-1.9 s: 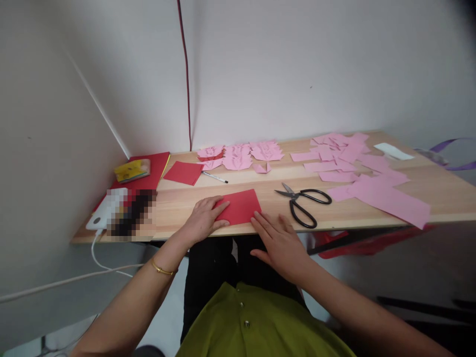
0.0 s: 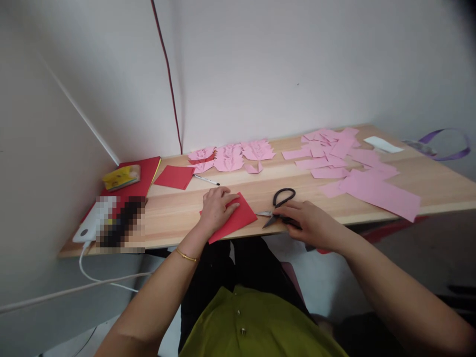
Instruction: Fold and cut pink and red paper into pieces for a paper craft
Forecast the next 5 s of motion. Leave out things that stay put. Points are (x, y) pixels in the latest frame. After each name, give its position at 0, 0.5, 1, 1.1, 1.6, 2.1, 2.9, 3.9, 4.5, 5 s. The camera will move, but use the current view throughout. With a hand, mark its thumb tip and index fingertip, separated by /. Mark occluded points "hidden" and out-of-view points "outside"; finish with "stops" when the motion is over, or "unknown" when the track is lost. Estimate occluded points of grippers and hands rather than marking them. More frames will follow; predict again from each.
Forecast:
folded red paper square: (230, 217) (228, 214) (224, 213) (223, 213) (222, 215) (220, 215) (217, 217) (216, 218) (218, 217) (222, 224)
black-handled scissors: (279, 210) (268, 212) (261, 216) (258, 216) (255, 218) (250, 219) (238, 226) (225, 230) (267, 207) (302, 192)
left hand: (237, 204)/(239, 196) (242, 208)/(241, 196) (235, 214)/(241, 204) (235, 214)/(241, 204) (233, 213)/(238, 203) (233, 213)/(237, 203) (217, 219)/(225, 210) (217, 220)/(225, 210) (217, 220)/(227, 212) (227, 262)/(232, 220)
right hand: (289, 224)/(272, 214) (279, 226)/(262, 219) (274, 232)/(259, 226) (272, 233)/(258, 227) (267, 235)/(253, 230) (260, 238)/(246, 232) (250, 241)/(235, 234) (232, 249)/(218, 242) (273, 228)/(260, 220) (252, 236)/(244, 213)

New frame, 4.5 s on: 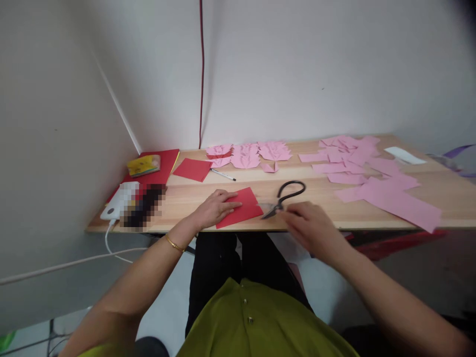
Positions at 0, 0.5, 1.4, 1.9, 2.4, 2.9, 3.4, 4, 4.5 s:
folded red paper square: (238, 207) (242, 213) (207, 189) (182, 170) (190, 175) (186, 175) stops
black-handled scissors: (283, 203) (318, 193) stops
small folded pink paper: (269, 167) (269, 167) (269, 167) (269, 167) (269, 167) (269, 167) (269, 167) (267, 164) (253, 158)
left hand: (234, 211)/(243, 205) (241, 251)/(248, 213) (211, 188)/(210, 184) (184, 161)/(183, 160) (176, 164)/(174, 173) (204, 180)/(186, 171) (197, 176)/(187, 175) (231, 169)/(224, 158) (258, 165)/(254, 159)
right hand: (289, 224)/(277, 215) (267, 229)/(261, 207) (221, 209)/(227, 207) (236, 184)/(235, 186) (240, 182)/(239, 185) (239, 183)/(238, 187) (241, 184)/(239, 187) (265, 166)/(269, 162) (255, 156)/(260, 165)

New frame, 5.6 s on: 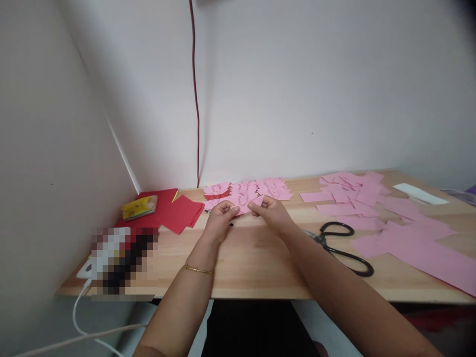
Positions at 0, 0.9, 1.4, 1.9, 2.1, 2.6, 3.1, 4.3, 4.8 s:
left hand: (240, 208)/(235, 212) (237, 206)/(233, 202) (236, 205)/(233, 203) (244, 209)/(240, 209) (244, 209)/(240, 208) (244, 209)/(240, 207) (243, 208)/(241, 208) (239, 204)/(239, 208) (241, 207)/(238, 214)
right hand: (249, 204)/(253, 207) (250, 203)/(250, 202) (248, 208)/(246, 207) (249, 205)/(249, 212) (249, 204)/(252, 203) (249, 205)/(248, 207) (246, 208)/(245, 209) (246, 209)/(248, 216) (248, 206)/(251, 215)

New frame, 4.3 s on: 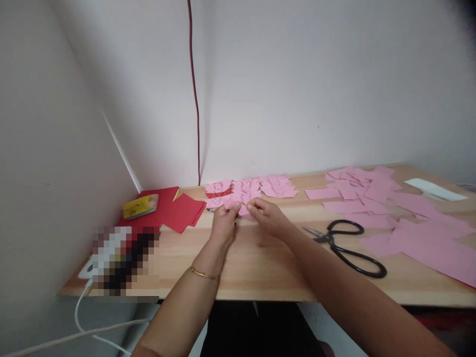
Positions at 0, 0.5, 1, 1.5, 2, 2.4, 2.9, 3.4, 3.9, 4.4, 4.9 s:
left hand: (241, 202)/(241, 206) (244, 205)/(241, 212) (246, 208)/(242, 215) (241, 202)/(247, 214) (244, 205)/(240, 214) (250, 211)/(248, 211) (247, 209)/(244, 211) (246, 211)/(244, 213) (246, 211)/(245, 211) (247, 211)/(242, 202) (243, 207)/(242, 200)
right hand: (249, 207)/(251, 214) (251, 205)/(254, 214) (251, 205)/(256, 214) (253, 205)/(246, 206) (251, 204)/(255, 212) (251, 206)/(255, 214) (250, 212)/(251, 209) (250, 204)/(256, 214) (249, 206)/(249, 209) (247, 210)/(246, 215) (247, 210)/(246, 203)

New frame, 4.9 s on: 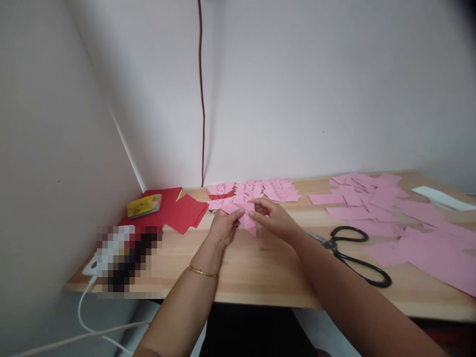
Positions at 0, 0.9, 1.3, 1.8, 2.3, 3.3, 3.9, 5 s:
small folded pink paper: (244, 213) (250, 216) (250, 213) (249, 210) (251, 206) (246, 213) stops
left hand: (246, 209)/(245, 202) (248, 208)/(246, 205) (251, 210)/(247, 208) (254, 211)/(246, 217) (236, 200)/(236, 208) (240, 202)/(238, 211) (248, 209)/(246, 207) (230, 198)/(232, 207)
right hand: (250, 212)/(249, 205) (254, 206)/(258, 212) (258, 204)/(259, 208) (258, 203)/(259, 206) (266, 197)/(266, 200) (254, 201)/(257, 208) (254, 202)/(255, 206) (251, 213)/(256, 216)

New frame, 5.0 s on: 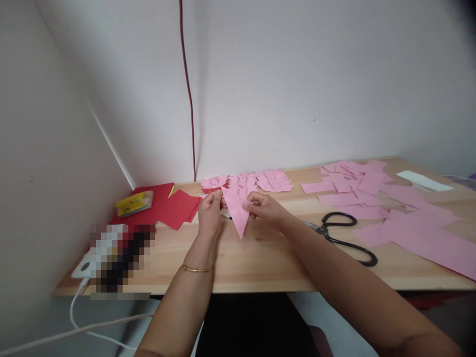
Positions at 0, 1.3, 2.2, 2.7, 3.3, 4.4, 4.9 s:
small folded pink paper: (237, 208) (238, 210) (243, 211) (243, 211) (250, 206) (243, 201) (243, 206)
right hand: (244, 205)/(249, 208) (250, 204)/(243, 205) (247, 204)/(247, 208) (246, 202)/(260, 210) (251, 196)/(252, 201) (253, 193)/(253, 196) (247, 202)/(256, 210)

